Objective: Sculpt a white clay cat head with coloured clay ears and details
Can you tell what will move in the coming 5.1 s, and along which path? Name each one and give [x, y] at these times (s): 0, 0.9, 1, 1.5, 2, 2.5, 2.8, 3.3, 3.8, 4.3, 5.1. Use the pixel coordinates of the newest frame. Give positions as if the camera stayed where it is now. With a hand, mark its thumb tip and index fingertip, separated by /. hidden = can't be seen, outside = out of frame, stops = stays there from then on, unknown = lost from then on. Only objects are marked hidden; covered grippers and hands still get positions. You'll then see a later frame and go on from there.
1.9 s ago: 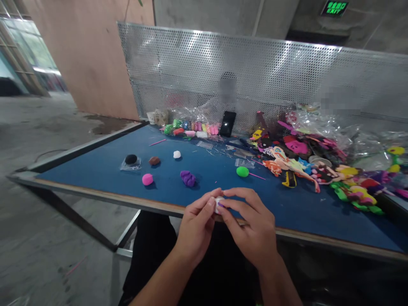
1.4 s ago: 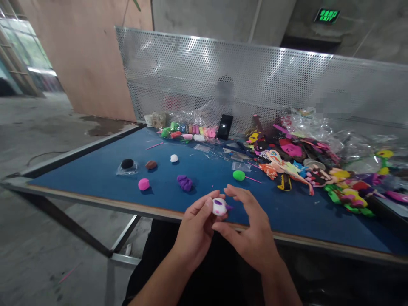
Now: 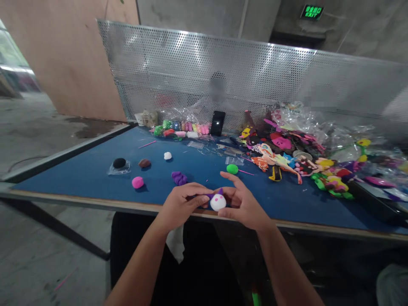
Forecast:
white clay cat head with purple ears: [218, 201] [217, 206] [217, 206] [217, 208] [216, 200] [214, 194] [216, 195] [217, 196] [217, 197] [213, 196] [212, 196]
left hand: [210, 197]/[216, 194] [210, 202]/[216, 200] [210, 203]/[217, 201] [210, 204]/[218, 201] [205, 195]/[208, 183] [205, 196]/[209, 187] [210, 207]/[220, 196] [212, 208]/[219, 196] [212, 208]/[219, 196] [206, 202]/[212, 195] [147, 184]/[140, 172]
right hand: [219, 215]/[220, 174] [217, 222]/[216, 178] [218, 221]/[216, 178] [218, 221]/[216, 178] [215, 213]/[216, 178] [212, 201]/[216, 181] [216, 201]/[216, 184] [221, 204]/[213, 190] stops

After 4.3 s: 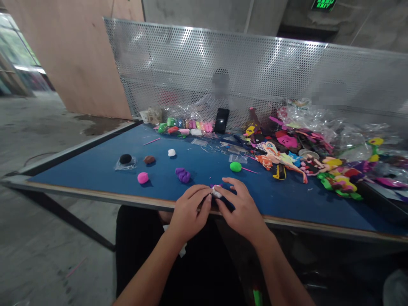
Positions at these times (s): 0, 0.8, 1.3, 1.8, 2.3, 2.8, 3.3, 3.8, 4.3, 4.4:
pink clay ball: [143, 178] [142, 178] [145, 172] [151, 169] stops
brown clay lump: [150, 160] [150, 160] [150, 160] [156, 178] [166, 205] [182, 251] [200, 242] [202, 245] [208, 238] [208, 237]
left hand: [209, 198]/[215, 191] [152, 179]/[145, 168] [148, 171]/[152, 166] [150, 159]/[153, 154] [152, 146]/[152, 143] [174, 251]/[176, 243] [192, 243]/[197, 234] [197, 240]/[201, 242] [198, 229]/[203, 220] [203, 234]/[208, 229]
right hand: [221, 200]/[213, 189] [221, 201]/[215, 187] [229, 197]/[227, 185] [228, 196]/[226, 186] [229, 194]/[229, 183] [174, 284]/[180, 233] [197, 248]/[200, 243] [190, 251]/[189, 235] [199, 242]/[204, 226] [200, 244]/[206, 225]

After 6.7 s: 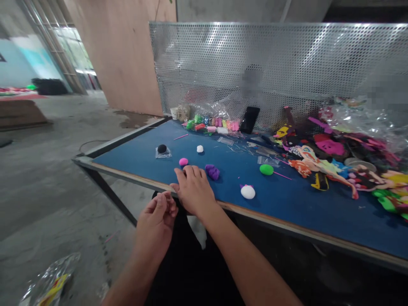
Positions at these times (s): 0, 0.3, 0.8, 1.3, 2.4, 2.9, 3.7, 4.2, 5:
thin brown clay strip: hidden hidden hidden hidden hidden hidden [235, 236] [232, 223] [239, 222]
left hand: [166, 193]/[171, 195] [174, 196]/[172, 190] [210, 210]/[210, 206] [219, 223]/[226, 206] [226, 229]/[234, 215] [222, 231]/[234, 217] [236, 241]/[247, 239] [225, 225]/[228, 222] [237, 221]/[233, 219]
right hand: [172, 183]/[176, 172] [181, 179]/[177, 171] [214, 214]/[205, 207] [230, 210]/[223, 203] [236, 219]/[229, 228] [233, 222]/[222, 237] [241, 226]/[229, 247] [242, 221]/[234, 220] [242, 230]/[241, 216]

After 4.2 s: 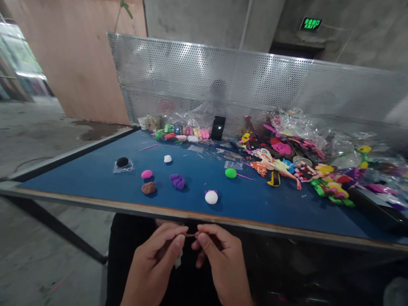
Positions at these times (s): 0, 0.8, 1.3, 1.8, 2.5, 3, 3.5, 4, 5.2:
thin brown clay strip: [191, 235] [196, 232] [196, 234] [196, 241] [199, 244] [196, 239] stops
left hand: [183, 238]/[188, 234] [193, 231]/[193, 230] [192, 230]/[194, 229] [191, 233]/[197, 241] [194, 237]/[199, 244] [190, 233]/[197, 240] [187, 229]/[193, 236] stops
right hand: [199, 231]/[195, 230] [198, 240]/[199, 225] [199, 239]/[202, 230] [202, 236]/[205, 230] [203, 236]/[208, 230] [202, 239]/[205, 233] [200, 241]/[203, 233] [201, 242]/[198, 238] [201, 239]/[199, 235]

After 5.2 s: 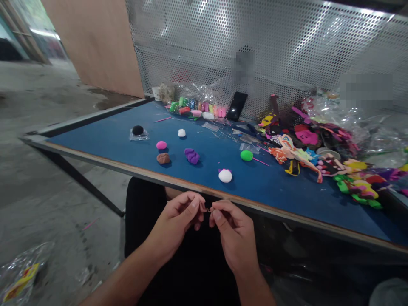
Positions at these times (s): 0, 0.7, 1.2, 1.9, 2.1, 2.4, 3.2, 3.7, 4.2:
thin brown clay strip: [209, 210] [208, 202] [210, 199] [207, 204] [208, 202] [209, 204] hidden hidden hidden
left hand: [201, 199]/[205, 206] [200, 204]/[206, 201] [198, 202]/[204, 199] [205, 203]/[207, 208] [206, 203]/[205, 201] [206, 209]/[213, 201] [202, 218]/[213, 212] [208, 220]/[223, 202] [213, 224]/[226, 217]
right hand: [214, 211]/[211, 207] [212, 202]/[211, 203] [214, 199]/[210, 206] [209, 204]/[206, 210] [211, 204]/[204, 205] [213, 204]/[205, 209] [211, 214]/[203, 228] [220, 212]/[210, 207] [222, 213]/[215, 228]

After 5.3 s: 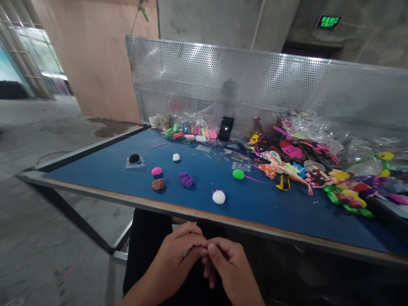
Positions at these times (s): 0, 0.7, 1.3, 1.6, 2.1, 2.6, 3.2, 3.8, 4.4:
thin brown clay strip: hidden [215, 223] hidden hidden hidden hidden [248, 198] [245, 201] [247, 205]
left hand: [204, 245]/[210, 253] [210, 224]/[211, 216] [218, 249]/[229, 250] [219, 252]/[230, 253] [224, 256]/[234, 259] [224, 256]/[232, 259] [225, 253]/[233, 256] [239, 236]/[246, 230] [247, 231]/[242, 204]
right hand: [208, 240]/[201, 259] [212, 227]/[210, 216] [241, 215]/[238, 204] [249, 213]/[246, 200] [247, 210]/[240, 199] [244, 215]/[236, 200] [249, 202]/[247, 198] [252, 202]/[248, 204] [255, 205]/[248, 206]

